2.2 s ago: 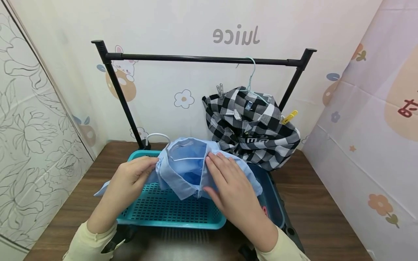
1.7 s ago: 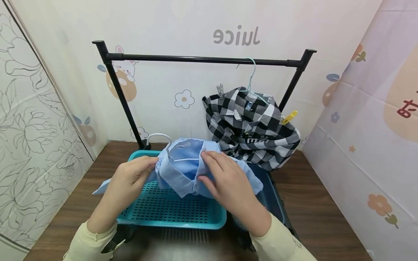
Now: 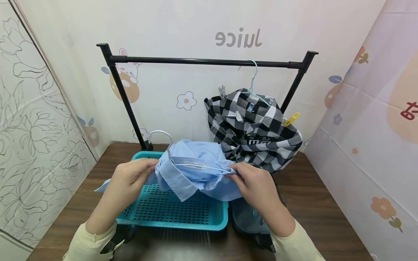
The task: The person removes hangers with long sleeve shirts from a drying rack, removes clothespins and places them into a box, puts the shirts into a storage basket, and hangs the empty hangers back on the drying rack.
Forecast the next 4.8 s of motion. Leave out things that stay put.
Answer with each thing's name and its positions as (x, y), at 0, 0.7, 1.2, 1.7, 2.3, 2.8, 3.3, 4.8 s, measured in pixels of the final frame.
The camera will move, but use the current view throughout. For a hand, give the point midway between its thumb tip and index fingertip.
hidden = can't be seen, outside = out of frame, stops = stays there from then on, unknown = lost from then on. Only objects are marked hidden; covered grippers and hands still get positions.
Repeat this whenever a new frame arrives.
light blue long sleeve shirt: (195, 170) (196, 170) (194, 170) (192, 171) (192, 169) (194, 169) (192, 170) (199, 178)
white wire hanger: (176, 163) (172, 162) (169, 161) (166, 158) (167, 154) (169, 154) (173, 154) (182, 170)
left hand: (162, 167) (158, 164) (155, 163) (152, 160) (155, 158) (159, 159) (163, 160) (168, 168)
right hand: (234, 174) (247, 177) (248, 181) (249, 178) (247, 173) (246, 172) (232, 183) (248, 179)

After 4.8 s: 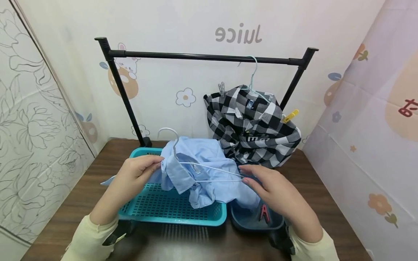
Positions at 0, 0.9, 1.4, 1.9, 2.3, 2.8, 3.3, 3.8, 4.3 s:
white wire hanger: (181, 166) (187, 169) (201, 165) (217, 160) (227, 157) (234, 155) (246, 152) (255, 152) (263, 148)
left hand: (167, 165) (171, 168) (167, 165) (164, 166) (162, 167) (160, 166) (156, 163) (153, 164) (155, 169)
right hand: (248, 176) (233, 177) (251, 171) (266, 166) (277, 164) (284, 164) (298, 162) (309, 163) (316, 160)

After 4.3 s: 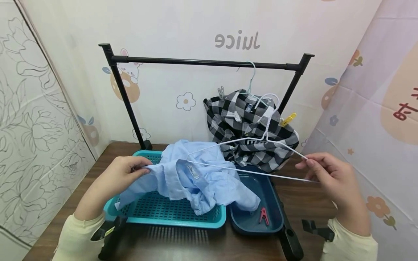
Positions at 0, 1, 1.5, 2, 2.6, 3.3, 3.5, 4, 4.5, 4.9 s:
white wire hanger: (261, 150) (249, 144) (248, 145) (247, 145) (246, 145) (244, 145) (242, 146) (227, 138) (214, 109) (197, 91)
left hand: (156, 171) (161, 195) (156, 162) (137, 107) (122, 87) (129, 89) (129, 93) (133, 99) (134, 101) (134, 102)
right hand: (313, 162) (299, 158) (298, 158) (297, 158) (297, 158) (294, 158) (292, 158) (277, 146) (262, 114) (242, 95)

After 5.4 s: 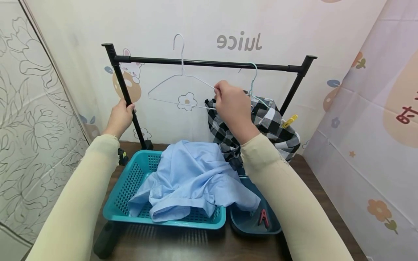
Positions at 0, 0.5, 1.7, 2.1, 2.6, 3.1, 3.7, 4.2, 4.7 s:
white wire hanger: (182, 87) (169, 97) (172, 101) stops
left hand: (137, 104) (138, 106) (140, 112) (140, 113) (141, 115) (142, 115) (141, 116) (121, 106) (133, 131)
right hand: (222, 88) (206, 99) (213, 112) (226, 109) (237, 135) (244, 158) (248, 166) (250, 166) (252, 166)

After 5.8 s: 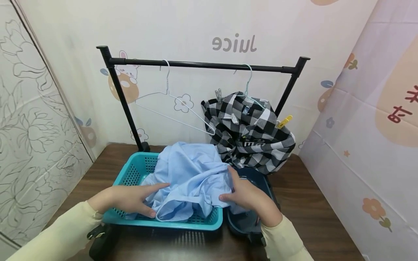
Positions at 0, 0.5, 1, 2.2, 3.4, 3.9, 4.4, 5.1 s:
light blue long sleeve shirt: (189, 182) (188, 182) (188, 182) (180, 180) (176, 183) (175, 184) (174, 180) (175, 178)
left hand: (170, 200) (175, 210) (174, 206) (169, 181) (170, 150) (172, 153) (169, 145) (156, 161)
right hand: (231, 182) (224, 182) (230, 181) (184, 192) (202, 147) (205, 154) (209, 145) (204, 161)

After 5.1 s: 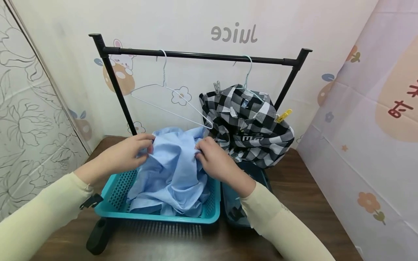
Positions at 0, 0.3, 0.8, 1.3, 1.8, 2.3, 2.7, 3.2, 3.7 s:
light blue long sleeve shirt: (172, 173) (173, 174) (173, 175) (169, 180) (168, 181) (168, 182) (168, 180) (165, 192) (166, 194)
left hand: (153, 156) (155, 181) (154, 196) (165, 171) (171, 151) (172, 147) (168, 146) (165, 173) (169, 186)
right hand: (202, 155) (196, 177) (190, 191) (183, 173) (191, 151) (195, 149) (192, 148) (183, 182) (181, 192)

